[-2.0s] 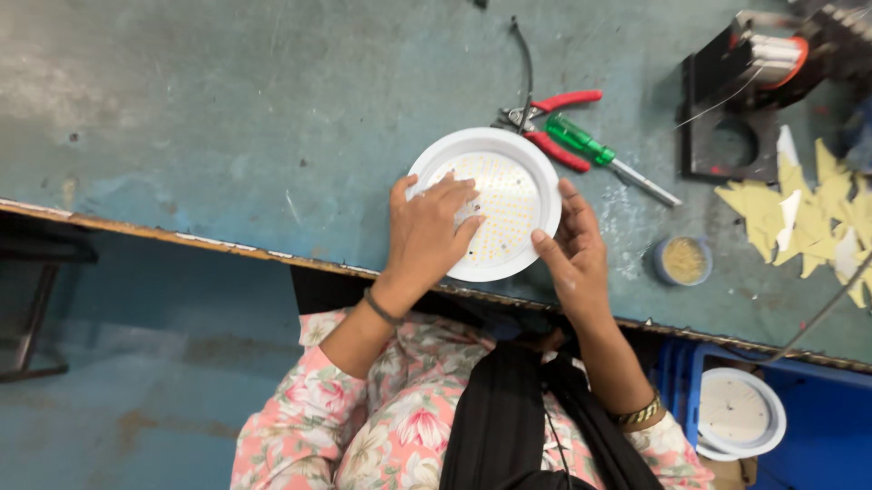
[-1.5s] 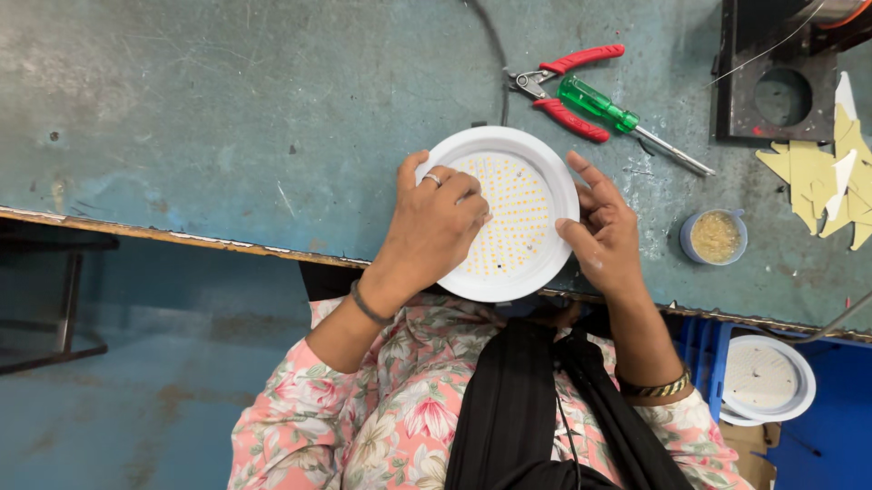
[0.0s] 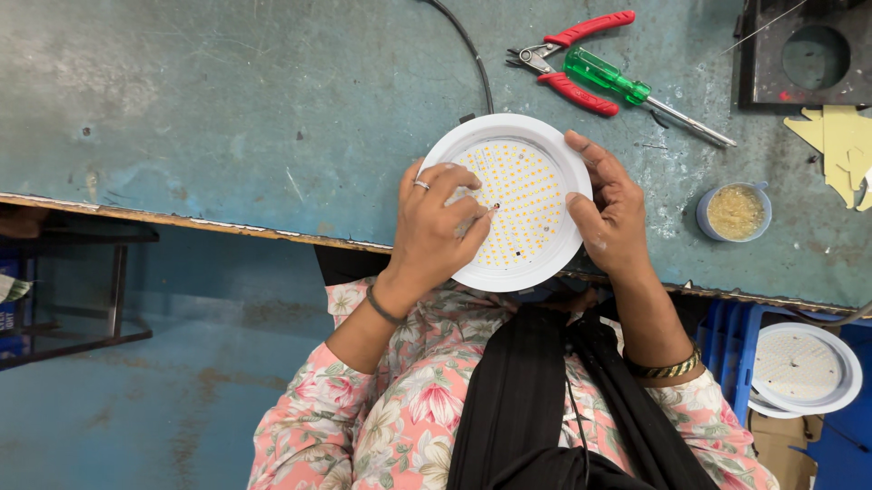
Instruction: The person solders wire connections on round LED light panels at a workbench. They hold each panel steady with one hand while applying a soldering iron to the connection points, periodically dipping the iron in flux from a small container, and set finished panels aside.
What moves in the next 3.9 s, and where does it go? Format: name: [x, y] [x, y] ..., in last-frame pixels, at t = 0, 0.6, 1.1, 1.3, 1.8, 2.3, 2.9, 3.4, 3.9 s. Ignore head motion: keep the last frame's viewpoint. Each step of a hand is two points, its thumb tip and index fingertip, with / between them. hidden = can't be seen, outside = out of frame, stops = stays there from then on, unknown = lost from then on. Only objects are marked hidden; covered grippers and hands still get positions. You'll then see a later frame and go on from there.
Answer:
left hand: [488, 216]/[476, 219] [484, 218]/[481, 210] [481, 213]/[475, 212] [475, 213]/[473, 213] [469, 238]/[470, 224] [515, 279]/[490, 219] [533, 281]/[494, 206] [529, 265]/[512, 199] [531, 261]/[514, 199]
right hand: [574, 198]/[574, 138] [574, 196]/[574, 138] [571, 195]/[571, 137] [566, 198]/[566, 139] [558, 203]/[553, 148] [565, 201]/[557, 150] [573, 199]/[568, 147] [585, 229]/[588, 184] [585, 255]/[588, 216]

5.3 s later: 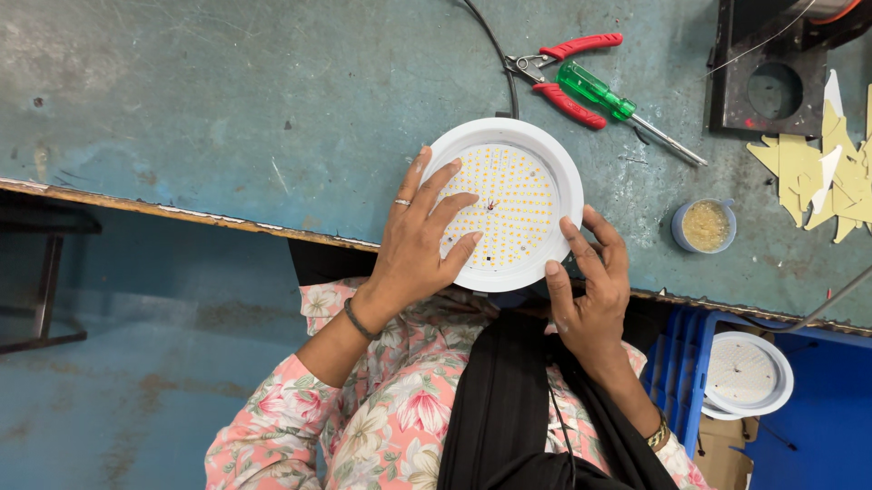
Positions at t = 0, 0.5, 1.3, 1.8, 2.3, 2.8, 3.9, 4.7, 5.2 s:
round white LED panel with black cable: [497, 204] [495, 205] [496, 209] [521, 209] [517, 207] [522, 206] [519, 174] [504, 214] [501, 215]
left hand: [476, 237]/[471, 201] [473, 237]/[468, 203] [485, 227]/[494, 202] [501, 218]/[516, 207] [513, 201]/[507, 196] [511, 200]/[508, 193] [507, 194]/[510, 188] [492, 226]/[486, 223] [488, 227]/[488, 225]
right hand: [549, 262]/[564, 223] [546, 263]/[561, 224] [566, 218]/[559, 152] [572, 176]/[552, 116] [560, 217]/[567, 166] [545, 226]/[526, 205] [577, 180]/[573, 106] [560, 181]/[547, 138] [557, 181]/[542, 146]

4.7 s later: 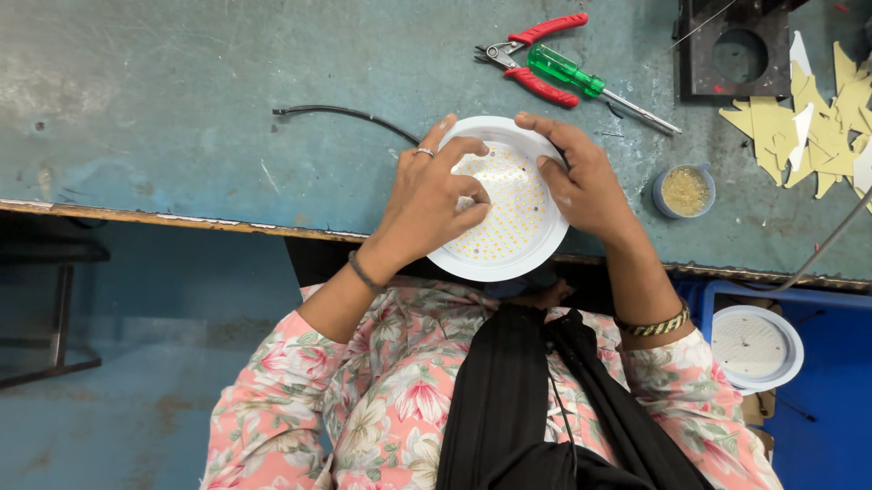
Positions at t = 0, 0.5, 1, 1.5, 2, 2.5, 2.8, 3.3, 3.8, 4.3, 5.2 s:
round white LED panel with black cable: [492, 199] [489, 199] [490, 201] [491, 201] [488, 201] [504, 201] [504, 202] [501, 204] [496, 218] [491, 221] [508, 190]
left hand: [481, 212]/[475, 210] [477, 212]/[476, 210] [490, 221]/[486, 213] [491, 198]/[488, 195] [480, 220]/[481, 215] [493, 218]/[493, 210] [494, 214]/[492, 208] [485, 216]/[490, 212] [490, 236]/[489, 230] [487, 237]/[485, 230] [498, 202]/[492, 199]
right hand: [543, 162]/[526, 121] [540, 162]/[521, 128] [545, 166]/[521, 134] [546, 167]/[517, 138] [544, 168]/[515, 141] [542, 154]/[509, 126] [545, 152]/[513, 122] [558, 180]/[537, 139] [560, 218]/[558, 175] [551, 222]/[547, 188] [497, 267]/[513, 263]

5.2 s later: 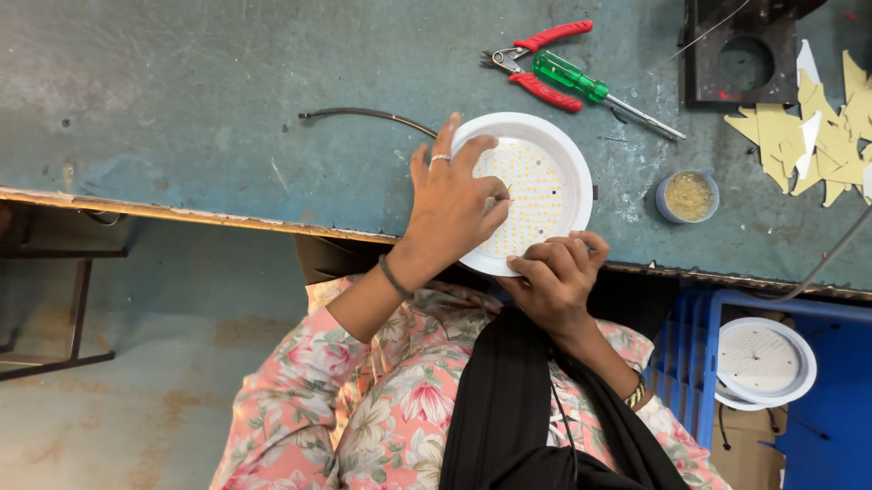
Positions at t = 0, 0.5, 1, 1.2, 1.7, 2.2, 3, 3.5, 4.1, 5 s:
round white LED panel with black cable: [512, 193] [519, 188] [557, 165] [558, 170] [562, 187] stops
small blue flux container: [687, 196] [687, 196] [702, 191] [721, 187] [630, 198] [600, 200] [591, 206] [593, 205] [588, 205] [699, 199]
left hand: [502, 205]/[496, 202] [506, 197]/[502, 200] [543, 171]/[540, 174] [548, 181]/[546, 179] [555, 198]/[549, 193] [553, 203]/[553, 197] [557, 204]/[553, 196] [558, 202]/[554, 195] [555, 202]/[551, 195] [550, 198]/[545, 194]
right hand: [500, 270]/[515, 266] [640, 231]/[728, 204] [673, 215]/[781, 165] [686, 215]/[809, 164] [614, 228]/[719, 139] [593, 232]/[664, 143] [584, 234]/[661, 144] [586, 234]/[663, 142] [581, 234]/[657, 144] [670, 224]/[822, 172]

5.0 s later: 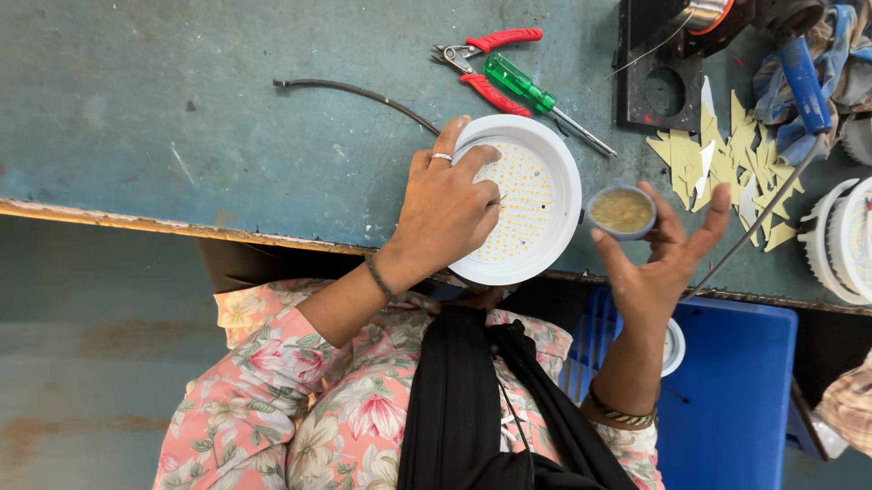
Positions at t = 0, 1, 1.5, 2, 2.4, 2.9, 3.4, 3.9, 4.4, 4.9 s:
round white LED panel with black cable: [504, 200] [506, 179] [474, 158] [472, 159] [472, 165] [467, 173] [470, 171] [477, 161] [476, 158] [480, 171]
blue-handled soldering iron: [798, 63] hidden hidden hidden [738, 197] [723, 179] [720, 174] [708, 170] [745, 179] [702, 207]
left hand: [492, 204]/[487, 199] [491, 181]/[488, 182] [458, 160]/[457, 161] [458, 163]/[456, 160] [454, 169]/[449, 169] [454, 176]/[450, 174] [456, 173]/[453, 174] [461, 167]/[453, 164] [462, 159]/[458, 164] [466, 175]/[466, 171]
right hand: [595, 232]/[717, 197] [796, 102]/[777, 92] unknown

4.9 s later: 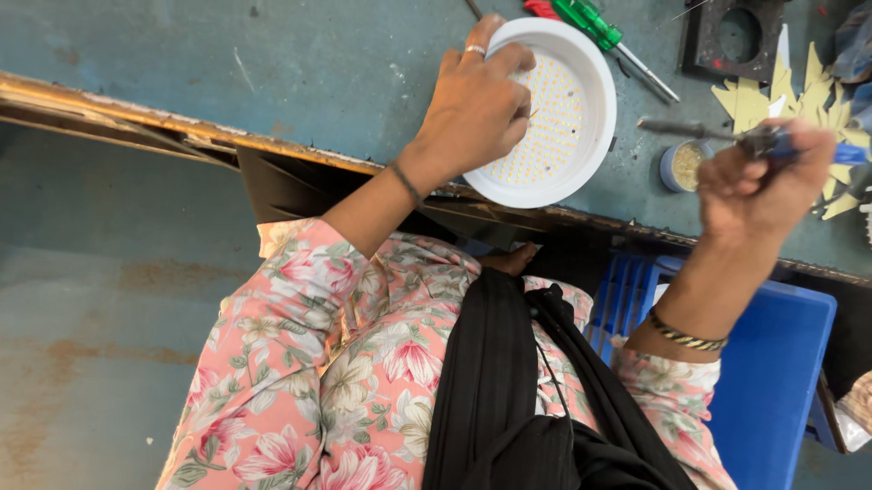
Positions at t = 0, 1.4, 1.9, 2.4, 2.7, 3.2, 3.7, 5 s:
round white LED panel with black cable: [530, 113] [538, 141] [541, 144] [543, 144] [544, 144] [545, 144] [543, 144] [532, 94]
blue-handled soldering iron: [777, 144] [705, 186] [712, 196] [698, 200] [690, 196] [687, 194] [681, 197] [707, 153]
left hand: [515, 116]/[515, 113] [527, 139]/[526, 136] [530, 145]/[524, 143] [529, 150]/[525, 143] [529, 148]/[525, 144] [528, 149]/[526, 143] [527, 152]/[525, 145] [524, 85]/[530, 80]
right hand: [802, 129]/[775, 146] [729, 171]/[702, 173] [724, 176]/[708, 185] [698, 178]/[692, 185] [689, 175]/[687, 181] [684, 173]/[681, 178] [673, 176]/[671, 179] [703, 169]/[725, 140]

